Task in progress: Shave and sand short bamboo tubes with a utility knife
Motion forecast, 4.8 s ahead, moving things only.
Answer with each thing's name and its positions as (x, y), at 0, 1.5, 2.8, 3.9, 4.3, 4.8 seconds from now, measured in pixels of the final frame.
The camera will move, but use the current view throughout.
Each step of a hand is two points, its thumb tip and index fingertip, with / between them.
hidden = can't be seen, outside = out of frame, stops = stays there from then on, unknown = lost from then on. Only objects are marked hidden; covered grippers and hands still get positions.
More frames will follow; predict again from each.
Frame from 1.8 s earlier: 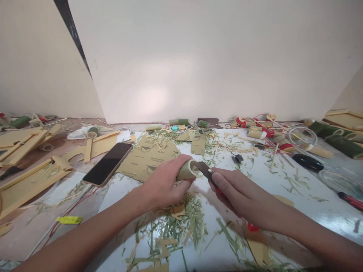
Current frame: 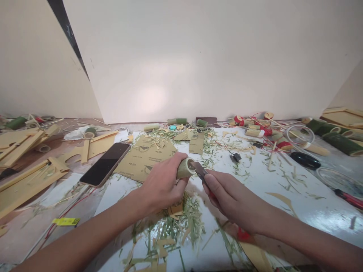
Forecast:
short green bamboo tube: (185, 168) (182, 163) (186, 185) (186, 177) (184, 174) (192, 177)
red utility knife: (214, 196) (219, 200) (212, 192) (214, 180) (225, 159) (216, 170)
left hand: (182, 176)/(188, 164) (187, 169)/(186, 160) (185, 196)/(181, 192) (185, 186)/(182, 185) (186, 184)/(182, 183) (191, 181)/(187, 180)
right hand: (202, 174)/(211, 196) (202, 173)/(212, 198) (205, 198)/(214, 201) (203, 184)/(214, 190) (209, 164)/(212, 169) (198, 182)/(206, 187)

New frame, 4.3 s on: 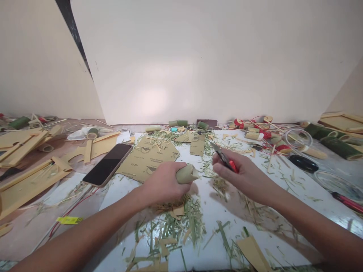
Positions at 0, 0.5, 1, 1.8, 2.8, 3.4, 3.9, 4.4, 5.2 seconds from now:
short green bamboo tube: (185, 175) (194, 177) (183, 141) (186, 145) (186, 146) (186, 145) (186, 146) (184, 143) (187, 156)
red utility knife: (226, 160) (217, 170) (208, 139) (207, 150) (213, 159) (210, 152) (215, 159) (205, 140) (205, 157)
left hand: (188, 184)/(184, 183) (192, 181)/(189, 180) (192, 142)/(190, 141) (193, 150)/(192, 147) (194, 150)/(192, 146) (194, 150)/(192, 147) (193, 149)/(189, 146) (190, 145)/(187, 146) (195, 166)/(190, 164)
right hand: (210, 165)/(213, 170) (199, 182)/(208, 187) (201, 135)/(207, 143) (200, 145)/(207, 154) (198, 146)/(206, 156) (200, 148)/(209, 157) (198, 144)/(208, 156) (203, 138)/(205, 146) (200, 160)/(210, 162)

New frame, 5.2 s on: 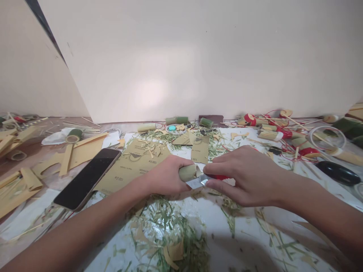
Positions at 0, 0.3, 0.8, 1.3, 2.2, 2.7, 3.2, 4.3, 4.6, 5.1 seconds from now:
short green bamboo tube: (188, 172) (189, 175) (185, 169) (186, 172) (186, 172) (186, 168) (188, 175) (182, 155) (184, 156) (181, 158)
red utility knife: (214, 178) (215, 179) (211, 170) (214, 175) (213, 175) (238, 151) (217, 178) (217, 166) (208, 167) (201, 172)
left hand: (199, 190)/(192, 184) (196, 196)/(191, 187) (198, 186)/(188, 182) (191, 188)/(189, 184) (194, 188)/(191, 184) (196, 182)/(188, 180) (193, 192)/(191, 186) (196, 162)/(191, 158) (202, 167)/(192, 161) (206, 170)/(194, 160)
right hand: (207, 183)/(220, 184) (205, 184)/(219, 186) (205, 175)/(213, 175) (206, 179)/(219, 184) (205, 178)/(214, 181) (220, 154)/(230, 164) (207, 182)/(222, 188) (209, 150)/(214, 175) (202, 168)/(211, 175) (195, 173)/(200, 185)

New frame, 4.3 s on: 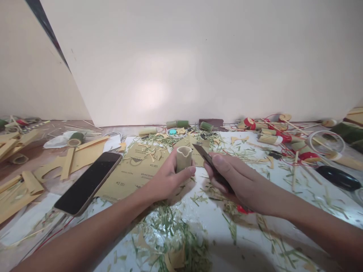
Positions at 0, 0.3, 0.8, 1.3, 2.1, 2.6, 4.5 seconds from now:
short green bamboo tube: (184, 160) (186, 162) (183, 163) (181, 164) (183, 161) (196, 171) (180, 184)
red utility knife: (218, 172) (209, 173) (203, 178) (200, 178) (231, 152) (222, 172) hidden
left hand: (197, 167)/(193, 163) (203, 173)/(193, 166) (207, 176)/(195, 166) (202, 175)/(193, 166) (200, 173)/(194, 167) (204, 183)/(202, 172) (193, 155)/(188, 161)
right hand: (210, 156)/(215, 181) (203, 173)/(213, 180) (197, 179)/(201, 191) (195, 180)/(202, 192) (212, 149)/(217, 159) (208, 175)/(220, 183) (196, 169)/(196, 148)

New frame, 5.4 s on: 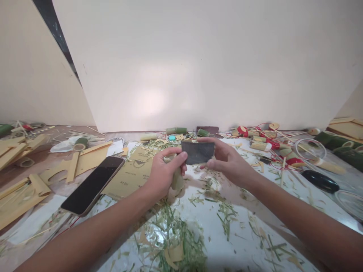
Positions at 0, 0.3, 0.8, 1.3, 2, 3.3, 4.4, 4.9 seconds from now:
short green bamboo tube: (176, 174) (180, 167) (187, 169) (188, 169) (188, 168) (177, 160) (181, 172) (181, 170)
red utility knife: hidden hidden hidden (218, 154) (218, 154) (219, 153) (207, 176) (210, 174)
small sandpaper piece, black with tan backing: (198, 153) (212, 154) (204, 159) (204, 159) (205, 161) (200, 184) stops
left hand: (188, 155)/(183, 154) (198, 167)/(189, 153) (198, 176)/(197, 165) (196, 177)/(197, 163) (196, 175)/(196, 164) (175, 164)/(183, 154) (179, 176)/(187, 170) (177, 175)/(185, 167)
right hand: (198, 170)/(193, 152) (200, 151)/(201, 164) (194, 167)/(207, 180) (195, 166)/(200, 171) (198, 168)/(199, 172) (212, 159)/(215, 161) (201, 185)/(214, 193) (202, 180)/(216, 186)

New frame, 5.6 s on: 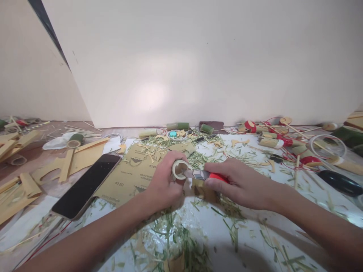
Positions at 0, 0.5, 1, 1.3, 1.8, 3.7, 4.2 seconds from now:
short green bamboo tube: (180, 170) (179, 163) (179, 168) (180, 168) (173, 159) (195, 169) (191, 165)
red utility knife: (213, 177) (216, 163) (225, 166) (210, 158) hidden hidden hidden
small sandpaper piece, black with tan backing: (206, 191) (206, 191) (206, 191) (209, 181) (204, 162) (210, 160) (209, 159)
left hand: (186, 173)/(188, 166) (192, 171)/(190, 163) (183, 159)/(187, 164) (185, 163)/(185, 159) (193, 161)/(188, 154) (204, 179)/(205, 165) (201, 172)/(198, 169)
right hand: (204, 182)/(222, 186) (211, 160)/(219, 173) (212, 169)/(224, 167) (208, 187)/(217, 186) (202, 165)/(203, 161) (202, 160)/(211, 166) (202, 160)/(210, 165)

